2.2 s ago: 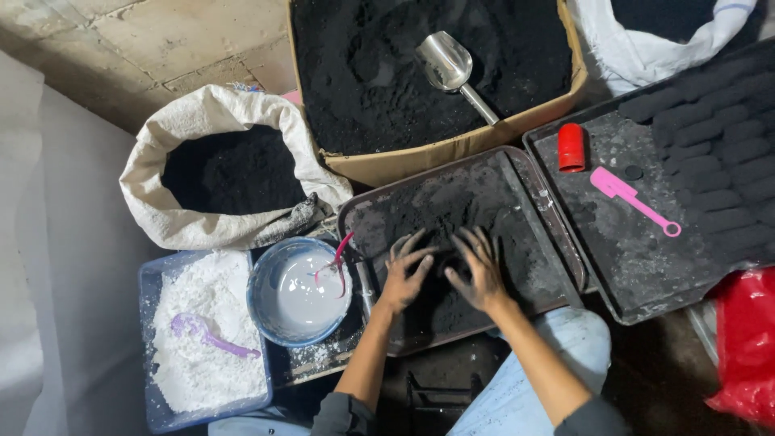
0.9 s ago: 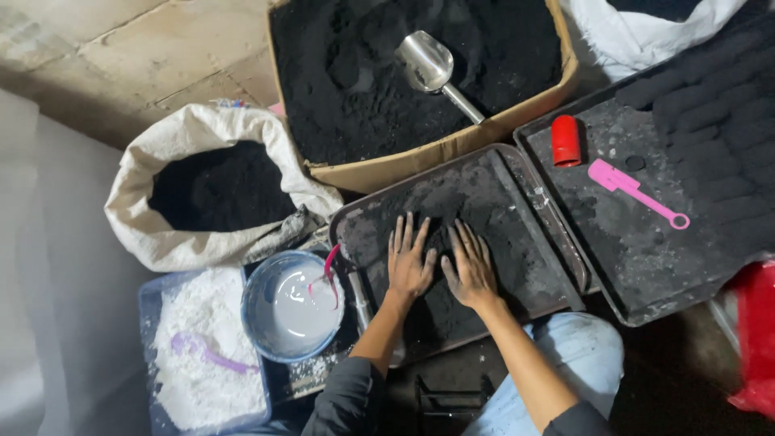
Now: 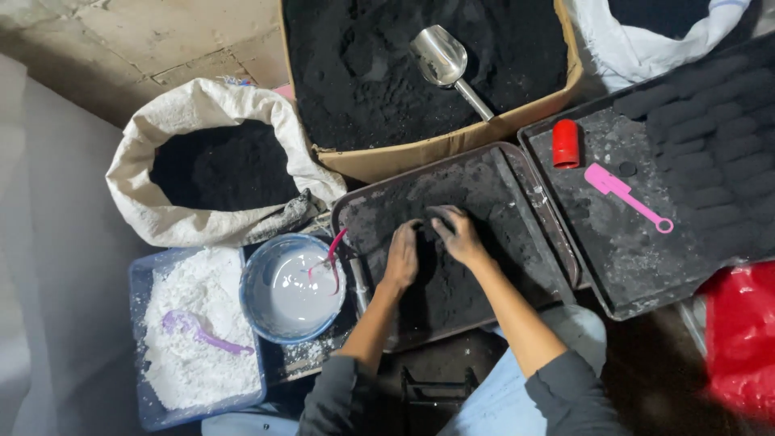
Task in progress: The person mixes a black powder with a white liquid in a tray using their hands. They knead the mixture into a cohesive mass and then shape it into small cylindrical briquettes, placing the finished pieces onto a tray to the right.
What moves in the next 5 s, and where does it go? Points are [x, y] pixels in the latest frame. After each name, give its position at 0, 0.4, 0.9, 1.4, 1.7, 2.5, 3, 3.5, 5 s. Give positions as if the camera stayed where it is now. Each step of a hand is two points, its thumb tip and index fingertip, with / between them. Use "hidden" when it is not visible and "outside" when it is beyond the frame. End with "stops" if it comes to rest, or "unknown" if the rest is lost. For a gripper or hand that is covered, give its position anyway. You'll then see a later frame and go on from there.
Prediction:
left hand: [409, 230]/[420, 219] [402, 266]/[397, 242] [413, 268]/[397, 243] [417, 264]/[402, 238] [408, 261]/[401, 239] [408, 262]/[401, 240] [410, 263]/[407, 240] [411, 263]/[407, 247] [407, 261]/[403, 249]
right hand: [433, 218]/[429, 210] [424, 265]/[404, 236] [412, 219]/[414, 222] [412, 210]/[409, 194] [407, 248]/[407, 218] [433, 222]/[438, 198] [422, 260]/[420, 236] [415, 229]/[425, 236] [419, 231]/[424, 221]

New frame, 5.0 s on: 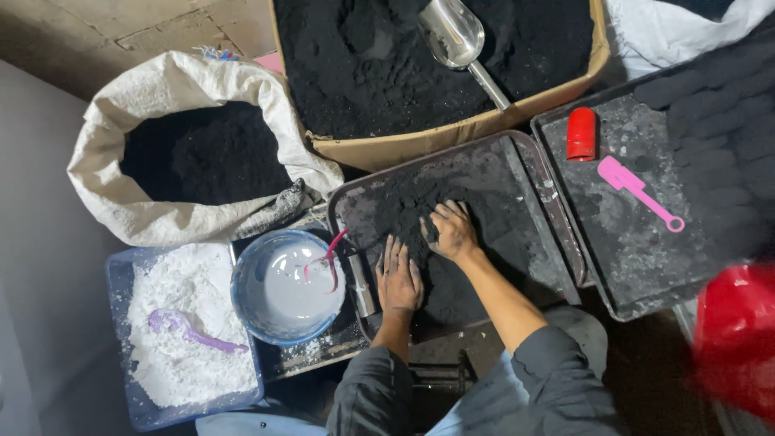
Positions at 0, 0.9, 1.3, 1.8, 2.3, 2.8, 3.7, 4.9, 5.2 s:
left hand: [411, 260]/[407, 246] [411, 261]/[407, 248] [410, 261]/[405, 247] [411, 265]/[403, 250] [412, 266]/[404, 252] [412, 265]/[402, 251] [409, 268]/[397, 261] [427, 225]/[428, 237] [421, 219]/[424, 236]
right hand: [422, 226]/[429, 216] [441, 256]/[446, 216] [410, 249]/[408, 212] [410, 220]/[425, 232] [386, 215]/[386, 216] [411, 247]/[412, 233] [394, 245]/[390, 232] [433, 222]/[437, 234] [433, 216]/[442, 232]

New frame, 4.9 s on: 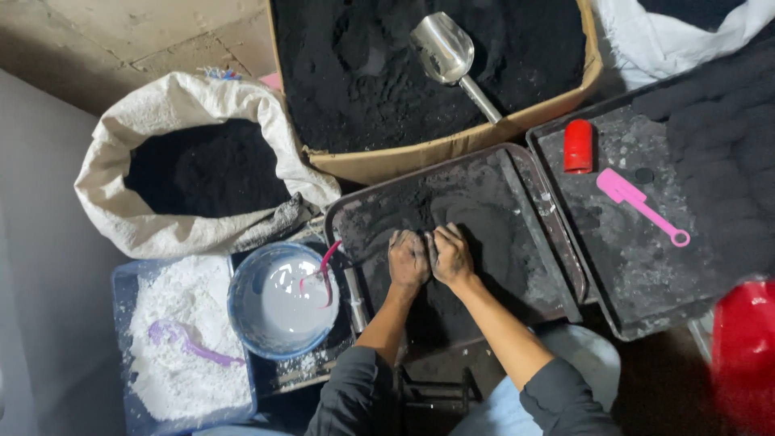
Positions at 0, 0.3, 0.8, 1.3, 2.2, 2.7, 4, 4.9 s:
black powder mixture: [431, 257] [431, 254] [426, 271] [432, 263] [432, 270] [443, 262] [440, 266] [431, 256]
left hand: [420, 237]/[422, 249] [414, 231]/[418, 248] [391, 265]/[397, 243] [419, 259]/[413, 231] [414, 305]/[373, 286] [426, 258]/[398, 229] [405, 257]/[409, 233] [410, 254]/[407, 236]
right hand: [426, 234]/[432, 246] [426, 228]/[436, 244] [401, 248]/[400, 239] [420, 252]/[418, 239] [465, 261]/[476, 231] [456, 253]/[467, 220] [419, 317]/[460, 260] [424, 250]/[421, 230]

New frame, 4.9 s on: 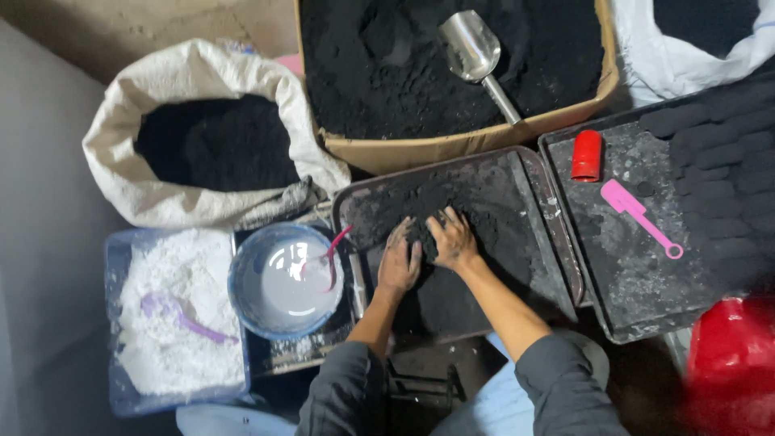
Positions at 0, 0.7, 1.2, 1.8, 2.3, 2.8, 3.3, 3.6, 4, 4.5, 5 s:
left hand: [418, 242]/[414, 226] [412, 238]/[401, 214] [407, 237]/[402, 222] [408, 237]/[403, 222] [417, 239]/[415, 214] [423, 244]/[427, 221] [402, 213]/[378, 193] [436, 223]/[431, 198] [435, 232]/[424, 241] [424, 215]/[422, 198] [441, 230]/[446, 211]
right hand: [429, 241]/[428, 221] [402, 222]/[394, 208] [413, 238]/[417, 225] [450, 222]/[456, 220] [427, 241]/[423, 216] [435, 256]/[437, 229] [425, 245]/[432, 236] [430, 247]/[435, 236] [448, 242]/[449, 226] [443, 243]/[443, 226] [442, 240]/[449, 227]

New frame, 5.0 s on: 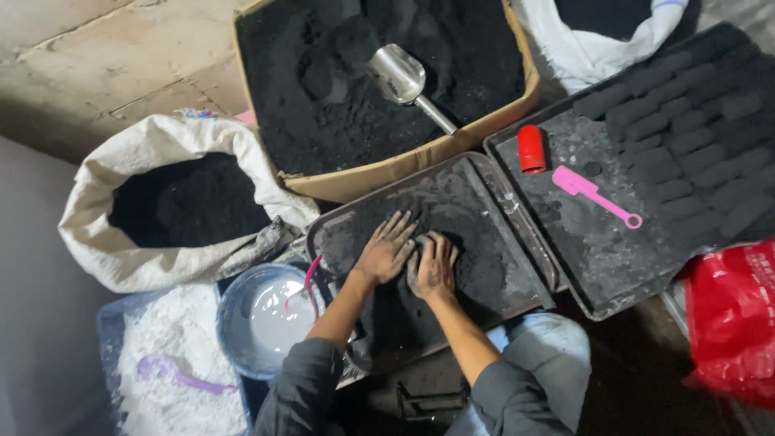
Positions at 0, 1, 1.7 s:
black powder mixture: [421, 262] [412, 276] [416, 266]
left hand: [412, 243]/[416, 224] [393, 292]/[381, 267] [392, 303]/[379, 274]
right hand: [416, 253]/[420, 240] [406, 261]/[405, 239] [378, 239]/[395, 246]

